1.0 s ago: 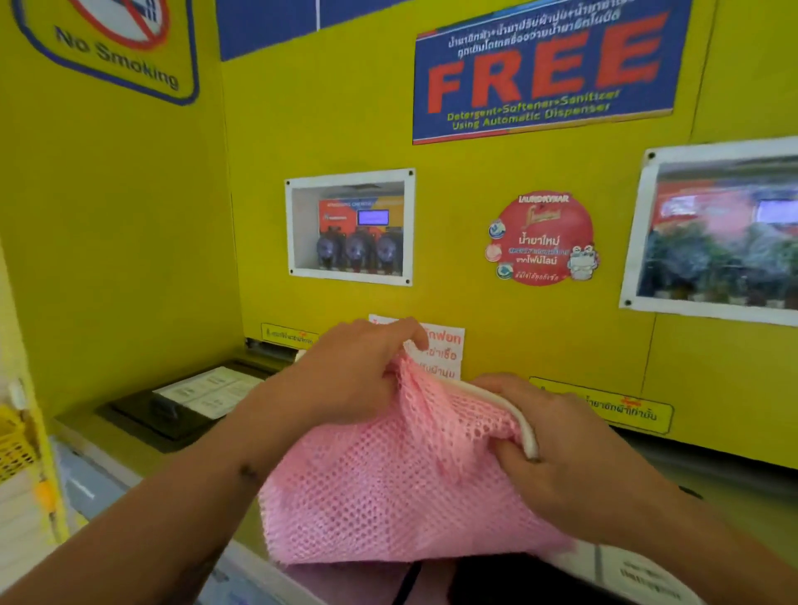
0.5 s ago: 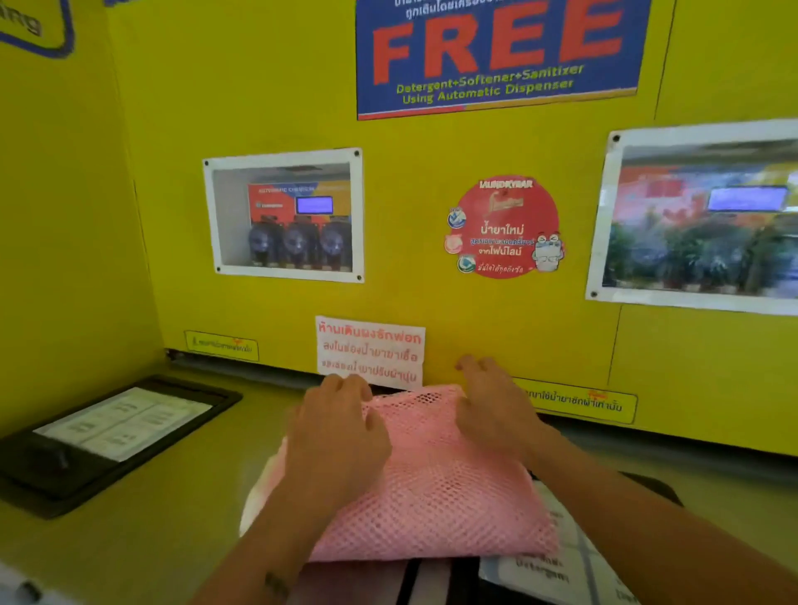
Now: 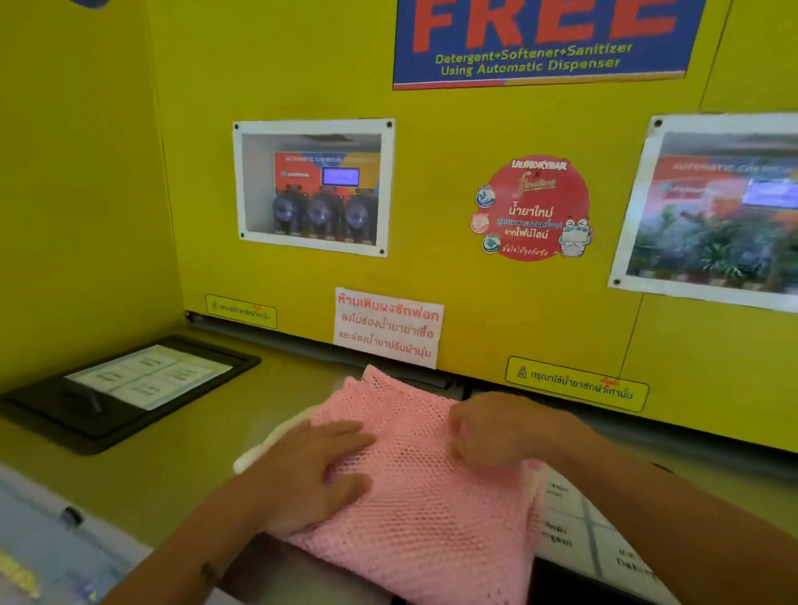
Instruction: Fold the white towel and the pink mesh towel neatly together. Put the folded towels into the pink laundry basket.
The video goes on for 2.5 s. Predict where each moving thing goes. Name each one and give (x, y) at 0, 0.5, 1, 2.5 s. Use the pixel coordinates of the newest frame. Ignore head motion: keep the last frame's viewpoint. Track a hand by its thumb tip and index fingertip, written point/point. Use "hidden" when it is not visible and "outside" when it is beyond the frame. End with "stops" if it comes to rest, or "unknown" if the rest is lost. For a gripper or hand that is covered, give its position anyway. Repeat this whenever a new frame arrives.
pink mesh towel and white towel bundle: (405, 486) (352, 542) outside hidden
left hand: (370, 471)/(377, 423) (274, 525)/(236, 491) outside unknown
right hand: (447, 441)/(448, 422) (408, 488)/(394, 419) outside/(349, 524) outside

